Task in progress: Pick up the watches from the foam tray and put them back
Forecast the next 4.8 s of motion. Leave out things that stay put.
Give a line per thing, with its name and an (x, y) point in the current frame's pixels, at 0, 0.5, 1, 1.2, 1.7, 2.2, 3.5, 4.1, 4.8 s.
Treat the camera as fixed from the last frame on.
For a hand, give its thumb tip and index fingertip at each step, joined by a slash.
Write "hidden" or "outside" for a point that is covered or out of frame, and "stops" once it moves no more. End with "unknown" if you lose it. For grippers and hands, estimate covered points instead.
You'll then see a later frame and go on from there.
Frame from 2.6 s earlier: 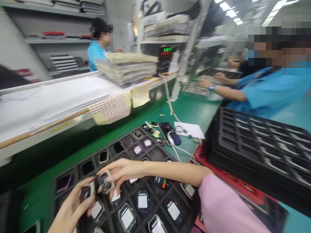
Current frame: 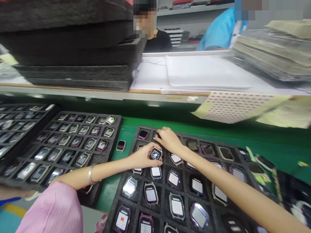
silver smartwatch: (155, 155) (149, 144) (147, 145) (145, 150) (149, 153) (149, 152) (147, 148) (152, 155) (149, 155)
black smartwatch: (158, 137) (164, 140) (170, 145) (169, 153) (171, 158) (170, 157) (169, 153) (170, 157) (165, 157)
left hand: (162, 164)/(161, 149) (155, 160)/(156, 145) (156, 153)/(153, 143) (154, 155)/(153, 145) (153, 160)/(156, 150) (154, 159)/(157, 151) (153, 156)/(154, 145) (152, 156)/(157, 147) (155, 163)/(156, 152)

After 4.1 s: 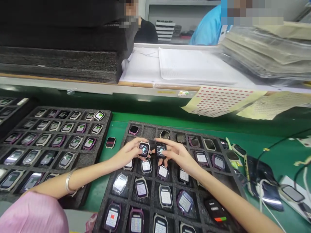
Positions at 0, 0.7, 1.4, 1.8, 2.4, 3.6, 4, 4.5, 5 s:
black smartwatch: (160, 150) (156, 150) (157, 153) (158, 155) (157, 155) (157, 156) (159, 151) (160, 152) (156, 155)
left hand: (144, 150)/(148, 141) (146, 157)/(147, 146) (143, 158)/(148, 148) (143, 157)/(147, 147) (143, 157)/(148, 147) (144, 154)/(147, 144) (145, 150)/(147, 142) (144, 151)/(149, 143) (145, 158)/(148, 149)
right hand: (160, 151)/(154, 138) (159, 153)/(152, 141) (159, 156)/(151, 144) (160, 158)/(150, 144) (160, 158)/(150, 144) (159, 158)/(149, 144) (160, 150)/(153, 141) (160, 149)/(154, 141) (158, 155)/(151, 146)

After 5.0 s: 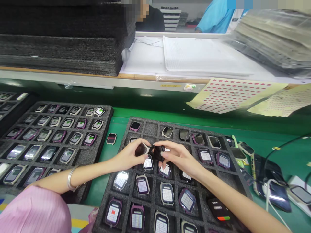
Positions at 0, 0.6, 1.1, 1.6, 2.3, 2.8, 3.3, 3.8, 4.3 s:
silver smartwatch: (141, 150) (141, 150) (140, 149) (140, 149) (139, 147) (144, 146) (145, 148) (145, 148) (134, 130)
black smartwatch: (158, 153) (158, 154) (158, 155) (158, 156) (159, 155) (159, 150) (162, 151) (163, 151) (148, 142)
left hand: (147, 156)/(150, 146) (145, 156)/(149, 146) (145, 154)/(149, 144) (145, 154)/(149, 144) (145, 152)/(148, 143) (147, 151)/(149, 139) (146, 148)/(150, 139) (147, 150)/(151, 140) (138, 131)/(138, 122)
right hand: (161, 153)/(154, 144) (160, 156)/(151, 143) (160, 157)/(151, 143) (160, 158)/(151, 144) (161, 157)/(151, 143) (163, 152)/(153, 140) (162, 150)/(155, 138) (160, 154)/(155, 139) (150, 140)/(144, 134)

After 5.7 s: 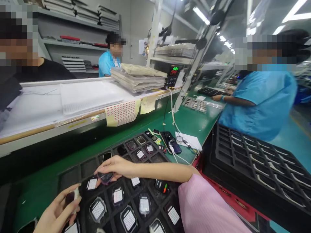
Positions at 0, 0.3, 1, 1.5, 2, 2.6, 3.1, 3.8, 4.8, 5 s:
purple smartwatch: (105, 177) (101, 174) (85, 186) (85, 186) (88, 185) (87, 185) (90, 184) (92, 183) (94, 176) (95, 176)
left hand: (84, 192)/(80, 184) (85, 195)/(84, 182) (81, 201)/(83, 185) (82, 201)/(84, 183) (80, 201)/(84, 185) (80, 199)/(82, 185) (79, 198)/(82, 183) (78, 194)/(80, 180) (71, 193)/(78, 178) (73, 194)/(78, 178)
right hand: (97, 171)/(96, 174) (94, 175)/(91, 175) (91, 182)/(83, 180) (91, 182)/(85, 178) (94, 181)/(84, 179) (94, 183)/(84, 180) (94, 182)/(86, 179) (96, 180)/(86, 177) (96, 174)/(89, 167) (96, 174)/(89, 167)

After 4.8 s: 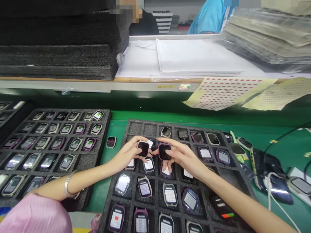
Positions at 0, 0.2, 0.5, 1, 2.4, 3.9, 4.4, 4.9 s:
silver smartwatch: (143, 149) (143, 150) (141, 151) (139, 153) (139, 153) (144, 151) (145, 153) (140, 154)
purple smartwatch: (165, 151) (165, 151) (161, 151) (160, 155) (161, 158) (162, 152) (165, 153) (162, 155)
left hand: (142, 149)/(148, 140) (144, 151)/(148, 141) (148, 157)/(148, 146) (145, 159)/(148, 148) (144, 159)/(147, 149) (144, 149)/(149, 141) (144, 153)/(149, 144) (145, 160)/(147, 150)
right hand: (165, 150)/(157, 137) (165, 150)/(157, 138) (164, 153)/(155, 139) (161, 157)/(152, 144) (163, 161)/(152, 146) (164, 151)/(157, 141) (165, 149)/(157, 143) (164, 157)/(154, 144)

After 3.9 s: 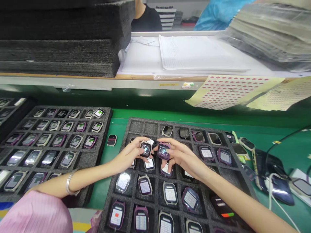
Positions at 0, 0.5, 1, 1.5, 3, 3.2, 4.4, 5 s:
left hand: (145, 148)/(151, 140) (145, 151)/(151, 143) (146, 158)/(148, 149) (146, 158)/(148, 149) (146, 159)/(150, 149) (146, 158)/(149, 147) (145, 157)/(148, 147) (144, 150)/(151, 141)
right hand: (166, 150)/(158, 140) (166, 148)/(158, 142) (165, 156)/(155, 143) (164, 157)/(155, 143) (162, 158)/(153, 147) (163, 159)/(153, 147) (163, 159)/(153, 148) (164, 153)/(156, 141)

